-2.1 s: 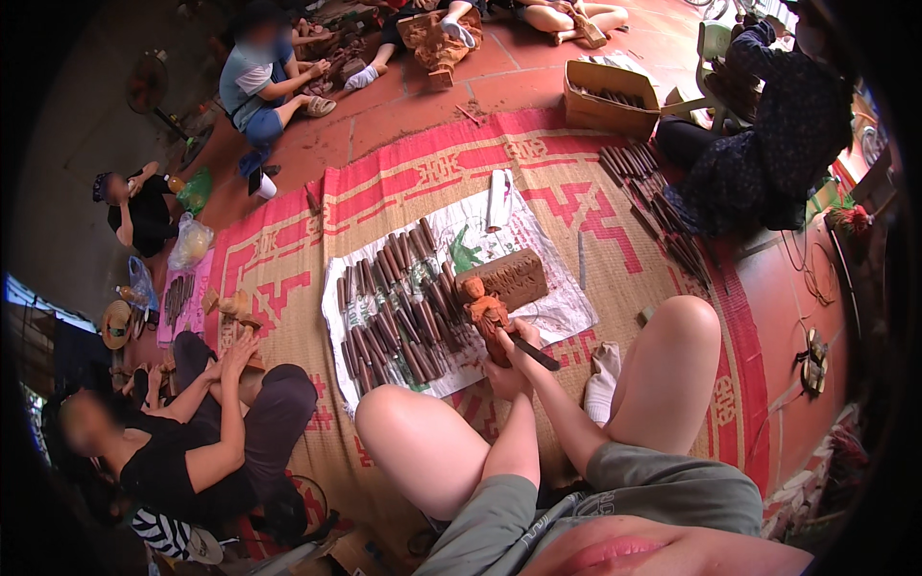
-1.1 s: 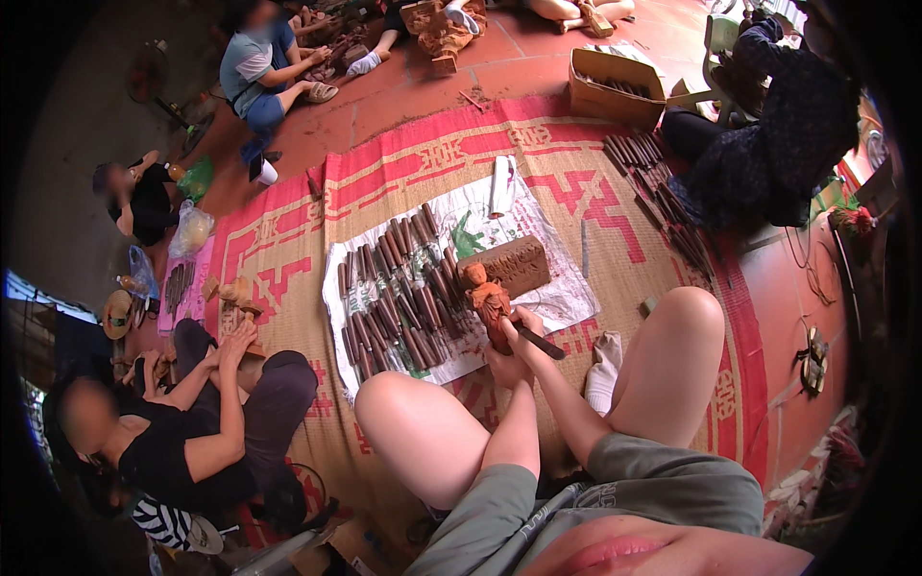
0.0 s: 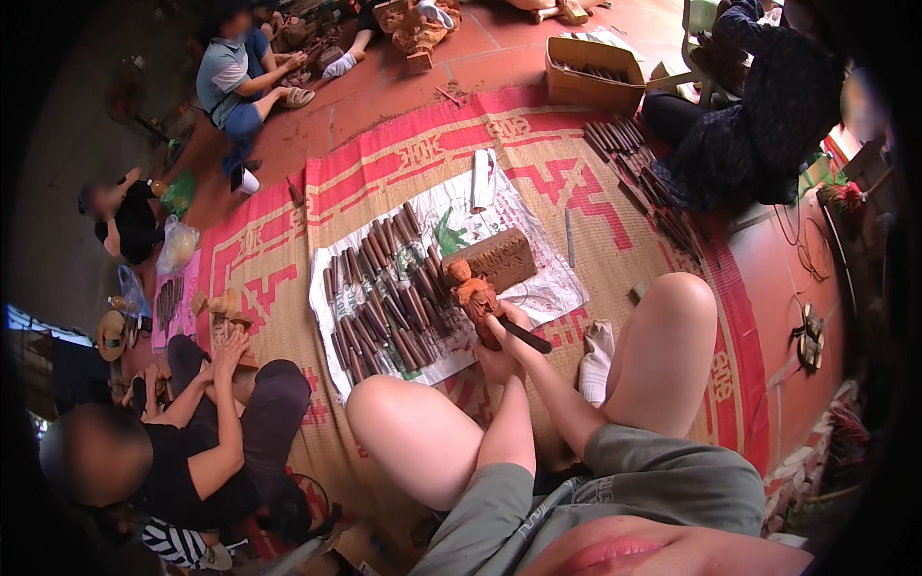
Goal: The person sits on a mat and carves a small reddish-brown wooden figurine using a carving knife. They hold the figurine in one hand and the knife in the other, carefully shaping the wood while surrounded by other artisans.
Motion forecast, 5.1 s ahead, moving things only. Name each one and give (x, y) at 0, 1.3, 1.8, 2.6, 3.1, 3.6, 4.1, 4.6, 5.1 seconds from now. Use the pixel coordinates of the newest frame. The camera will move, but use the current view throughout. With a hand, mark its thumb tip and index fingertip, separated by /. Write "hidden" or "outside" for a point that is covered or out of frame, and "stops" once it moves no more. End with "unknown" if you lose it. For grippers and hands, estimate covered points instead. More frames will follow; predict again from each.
dark-handled carving knife: (521, 334) (537, 333) (535, 333) (541, 334) (538, 327) (542, 334) (537, 330) stops

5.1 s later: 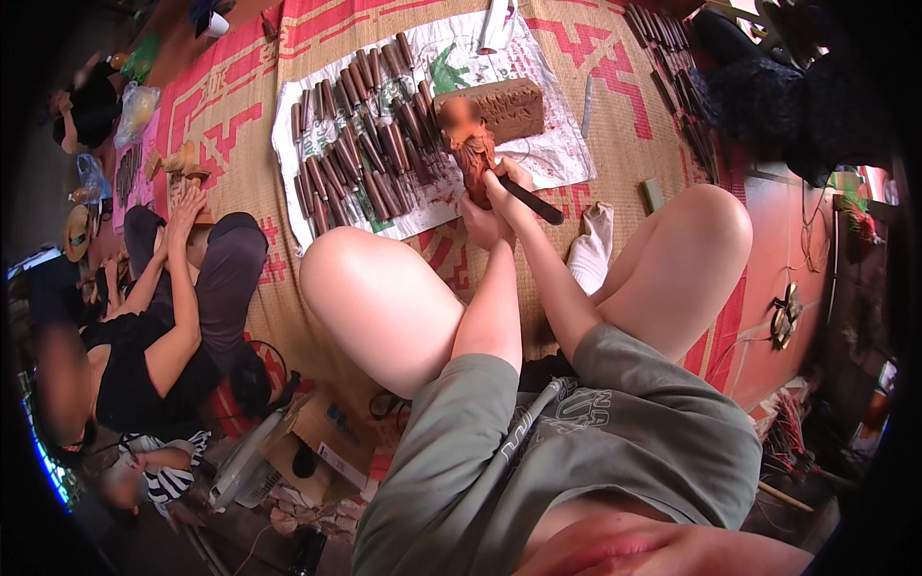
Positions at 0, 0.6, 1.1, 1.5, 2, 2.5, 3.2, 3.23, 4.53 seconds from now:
dark-handled carving knife: (527, 199) (540, 190) (543, 191) (540, 189) (537, 186) (541, 186) stops

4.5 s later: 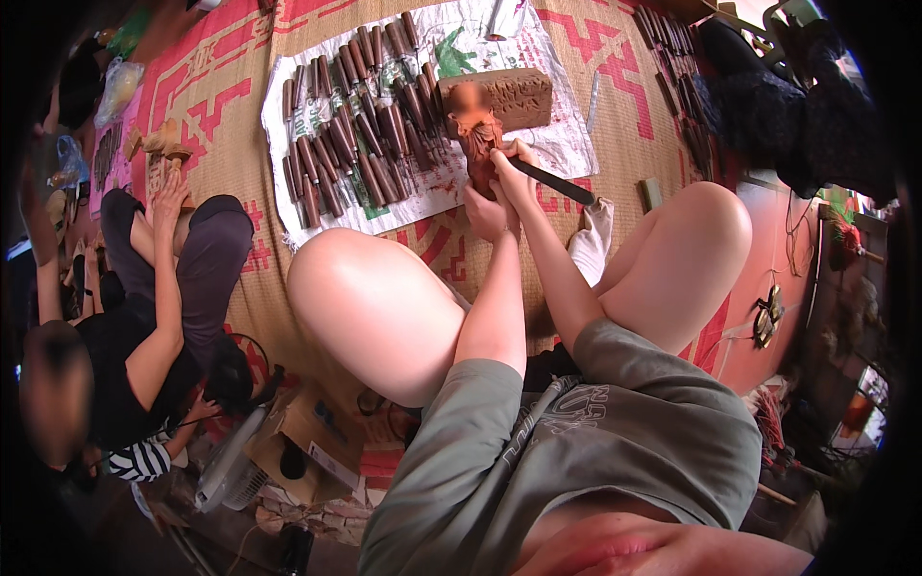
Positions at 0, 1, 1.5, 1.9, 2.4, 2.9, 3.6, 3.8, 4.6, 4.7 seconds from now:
reddish-brown wooden figurine: (478, 135) (478, 136) (477, 138) (477, 136) (475, 138) (480, 151) (469, 134) (467, 137) (472, 161) (474, 144)
dark-handled carving knife: (547, 179) (549, 180) (550, 180) (547, 179) (554, 178) (536, 119) (572, 127) (545, 101) (510, 195) (520, 190)
left hand: (493, 180)/(473, 183) (492, 182)/(471, 185) (492, 181)/(472, 184) (490, 180)/(470, 183) (491, 180)/(469, 184) (497, 173)/(464, 174) (492, 171)/(449, 173) (498, 186)/(455, 188) (496, 189)/(456, 185) (503, 185)/(462, 181)
right hand: (494, 149)/(506, 159) (492, 150)/(503, 159) (495, 156)/(505, 164) (491, 151)/(502, 160) (498, 156)/(508, 166) (464, 106)/(478, 109) (529, 127)/(539, 113) (514, 106)/(525, 89) (498, 191)/(497, 181) (509, 185)/(508, 176)

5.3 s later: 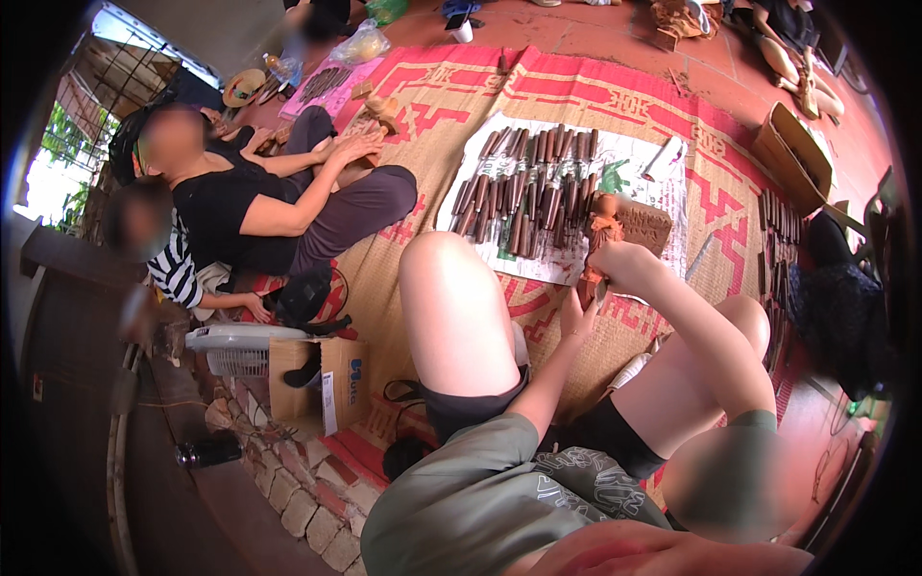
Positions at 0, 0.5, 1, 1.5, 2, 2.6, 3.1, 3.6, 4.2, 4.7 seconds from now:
dark-handled carving knife: (599, 285) (598, 286) (597, 285) (604, 277) (608, 274) (582, 303) (581, 302) (577, 302) (596, 201) (657, 280)
left hand: (599, 297)/(578, 282) (598, 302)/(577, 291) (597, 301)/(577, 289) (600, 301)/(576, 281) (616, 289)/(589, 266) (611, 291)/(586, 267) stops
right hand: (609, 282)/(605, 271) (609, 286)/(606, 272) (611, 287)/(604, 270) (614, 274)/(611, 264) (613, 277)/(613, 269) (597, 303)/(589, 295) (596, 303)/(598, 293) (600, 303)/(598, 297) (621, 234)/(629, 229) (624, 257)/(626, 265)

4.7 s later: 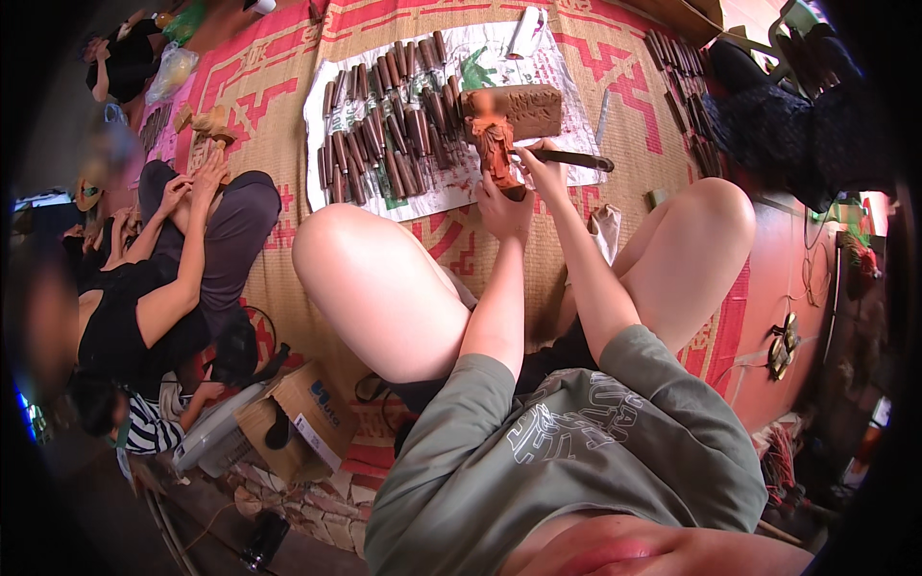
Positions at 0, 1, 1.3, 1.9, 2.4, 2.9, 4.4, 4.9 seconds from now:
dark-handled carving knife: (566, 157) (542, 175) (542, 163) (546, 171) (546, 175) (541, 170) (537, 173) (546, 168)
right hand: (519, 148)/(526, 155) (508, 155)/(513, 155) (508, 152)/(514, 153) (510, 156)/(516, 159) (508, 163)/(515, 173) (510, 164)/(519, 173) stops

